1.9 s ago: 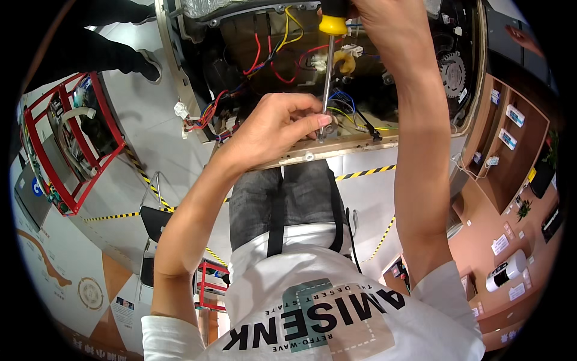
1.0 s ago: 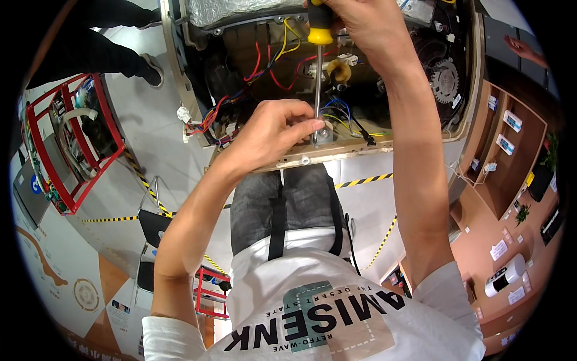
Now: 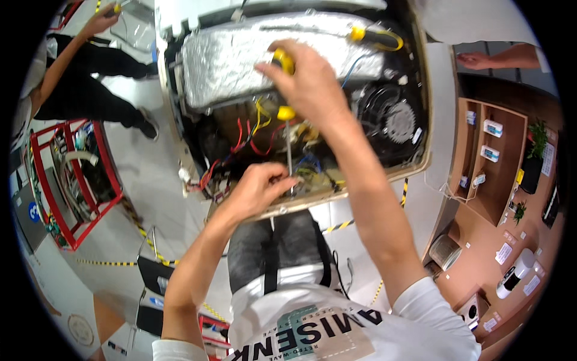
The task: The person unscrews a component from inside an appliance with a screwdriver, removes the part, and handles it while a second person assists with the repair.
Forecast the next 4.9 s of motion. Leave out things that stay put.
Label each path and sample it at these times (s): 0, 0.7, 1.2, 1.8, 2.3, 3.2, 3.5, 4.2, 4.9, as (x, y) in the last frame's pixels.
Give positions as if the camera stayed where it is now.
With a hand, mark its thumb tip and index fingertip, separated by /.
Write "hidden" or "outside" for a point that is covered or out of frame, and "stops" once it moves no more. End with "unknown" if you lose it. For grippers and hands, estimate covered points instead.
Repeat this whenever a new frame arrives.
yellow and black screwdriver: (287, 116) (287, 115) (297, 112) (284, 117) (291, 117) (302, 113) (283, 122) (288, 114) (293, 112)
left hand: (295, 182)/(286, 182) (300, 167)/(295, 171) (306, 167)/(293, 171) (301, 167)/(295, 174) (309, 169)/(289, 176) (300, 187)/(295, 182) (292, 190)/(292, 184) (305, 171)/(293, 178) (307, 171)/(287, 177)
right hand: (260, 66)/(276, 50) (278, 61)/(293, 52) (285, 65)/(309, 65) (270, 81)/(284, 76) (288, 85)/(293, 76) (300, 81)/(305, 71) (273, 87)/(288, 83) (270, 81)/(295, 77) (274, 79)/(301, 72)

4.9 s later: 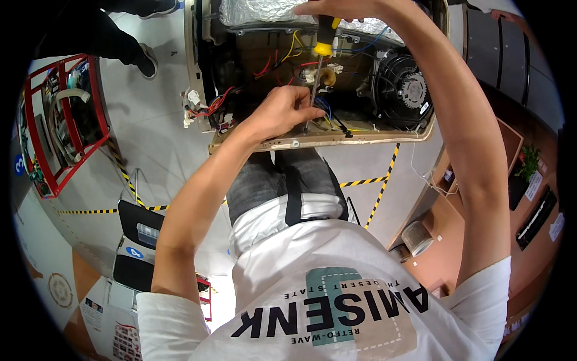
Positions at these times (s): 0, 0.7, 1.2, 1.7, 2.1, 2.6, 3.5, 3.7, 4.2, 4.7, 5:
yellow and black screwdriver: (323, 52) (331, 49) (408, 87) (396, 153) (385, 167) (383, 180) (387, 179) (387, 196) (390, 207) (404, 191) (396, 170)
clear plastic compartment box: hidden hidden hidden hidden hidden outside outside outside outside outside (233, 58)
left hand: (321, 113)/(299, 115) (304, 133)/(300, 130) (303, 130)/(303, 127) (302, 132)/(302, 128) (306, 134)/(298, 128) (301, 130)/(294, 127) outside outside outside outside (169, 50)/(176, 61)
right hand: (314, 17)/(337, 20) (341, 11)/(330, 1) (420, 43)/(409, 24) (395, 115)/(385, 97) (379, 135)/(371, 119) (376, 148)/(370, 132) (386, 150)/(383, 136) (388, 170)/(385, 156) (395, 183)/(394, 172) (406, 166)/(404, 154) (391, 145)/(383, 126)

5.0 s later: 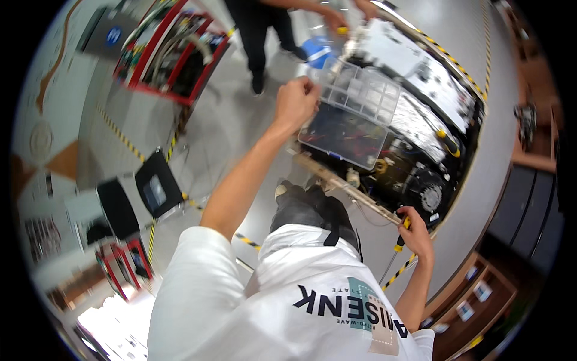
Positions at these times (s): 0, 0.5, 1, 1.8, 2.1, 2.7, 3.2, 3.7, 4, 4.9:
yellow and black screwdriver: (398, 249) (409, 214) hidden hidden hidden hidden (356, 297) (387, 260) (402, 239) (378, 202)
clear plastic compartment box: (352, 113) (203, 214) (190, 246) (167, 216) (166, 208) (148, 180) stops
cream cylindrical capacitor: (351, 180) (351, 180) (351, 180) (351, 180) (351, 180) (351, 180) (351, 180) (351, 180) (349, 187) (348, 158)
left hand: (317, 87)/(314, 95) (202, 215)/(204, 218) (195, 250)/(199, 251) (186, 223)/(190, 224) (183, 216)/(187, 217) (182, 208)/(188, 210) (231, 189)/(236, 189) (329, 164)/(327, 160) (353, 181)/(335, 181) (342, 151)/(334, 159)
right hand: (401, 228)/(401, 213) (394, 190)/(398, 177) (375, 167)/(375, 151) (365, 206)/(369, 178) (326, 211)/(336, 176) (347, 220)/(353, 201) (357, 250)/(361, 256) (370, 192)/(372, 194) (361, 190)/(365, 190) (371, 195)/(370, 197)

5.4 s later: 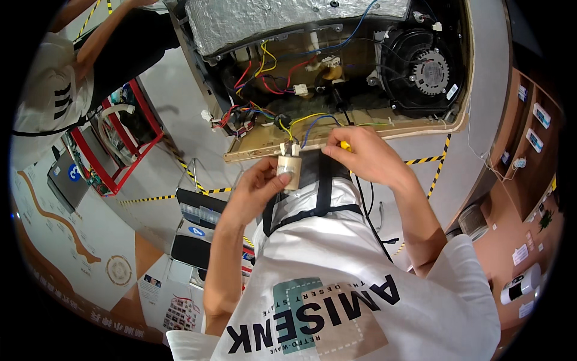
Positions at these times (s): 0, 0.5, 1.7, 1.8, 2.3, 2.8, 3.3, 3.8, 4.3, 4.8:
yellow and black screwdriver: (346, 147) (342, 162) (325, 164) (320, 167) (327, 160) (313, 155) (327, 155) (323, 153) (320, 151) (317, 150)
cream cylindrical capacitor: (288, 171) (300, 180) (287, 177) (286, 178) (284, 178) (285, 168) (293, 170) (290, 169) (287, 167) (282, 165)
left hand: (288, 176)/(288, 167) (308, 191)/(299, 174) (274, 175)/(296, 169) (273, 175)/(294, 168) (271, 173)/(293, 169) (271, 167)/(292, 160) (293, 171)/(294, 153) (302, 172)/(286, 145) (299, 172)/(285, 145) (284, 165)/(282, 142)
right hand: (327, 150)/(335, 151) (323, 166)/(325, 161) (305, 161)/(300, 150) (302, 165)/(296, 154) (301, 165)/(296, 157) (298, 154)/(295, 143) (308, 156)/(304, 145) (309, 152)/(305, 144) (304, 152)/(304, 144) (299, 151)/(298, 141)

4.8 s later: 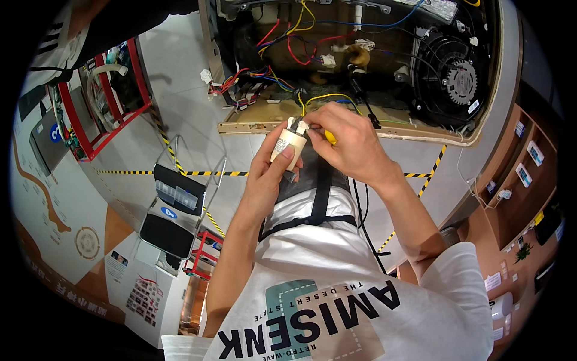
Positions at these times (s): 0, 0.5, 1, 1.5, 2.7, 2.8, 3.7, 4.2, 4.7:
yellow and black screwdriver: (332, 137) (331, 134) (330, 134) (341, 132) (423, 145) (415, 141) (379, 207) (419, 172) (342, 163)
left hand: (290, 148)/(288, 123) (292, 146)/(290, 123) (292, 145)/(288, 120) (307, 150)/(289, 114) (294, 147)/(286, 120) (294, 147)/(286, 120) (296, 145)/(287, 119) (291, 144)/(284, 119) (303, 154)/(289, 113)
right hand: (311, 134)/(311, 123) (310, 128)/(313, 118) (311, 127)/(313, 118) (319, 124)/(319, 115) (547, 179)/(525, 155) (540, 177)/(508, 144) (388, 292)/(399, 255) (415, 147)/(412, 141) (305, 117)/(316, 134)

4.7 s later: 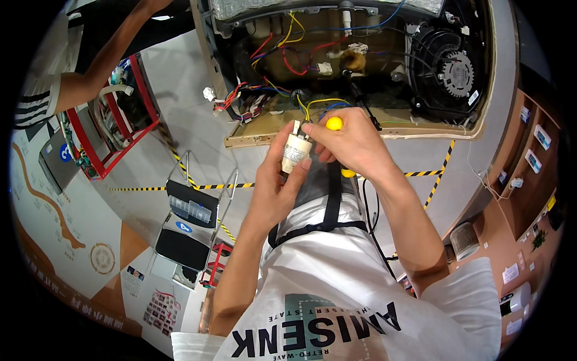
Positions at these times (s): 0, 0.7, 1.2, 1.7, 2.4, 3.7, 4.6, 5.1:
yellow and black screwdriver: (346, 168) (340, 125) (333, 140) (325, 136) (322, 131) (341, 123) (344, 121) (346, 120)
cream cylindrical capacitor: (297, 152) (292, 148) (290, 146) (292, 143) (289, 141) (302, 147) (302, 145) (303, 150)
left hand: (307, 162)/(291, 124) (298, 154)/(290, 125) (289, 143)/(289, 123) (292, 142)/(291, 122) (288, 138)/(288, 118) (313, 156)/(291, 122) stops
right hand: (307, 126)/(319, 141) (316, 124)/(322, 122) (318, 131)/(318, 120) (316, 130)/(318, 120) (310, 130)/(316, 117) (314, 119)/(316, 121) (310, 114)/(319, 138) (317, 114)/(328, 130)

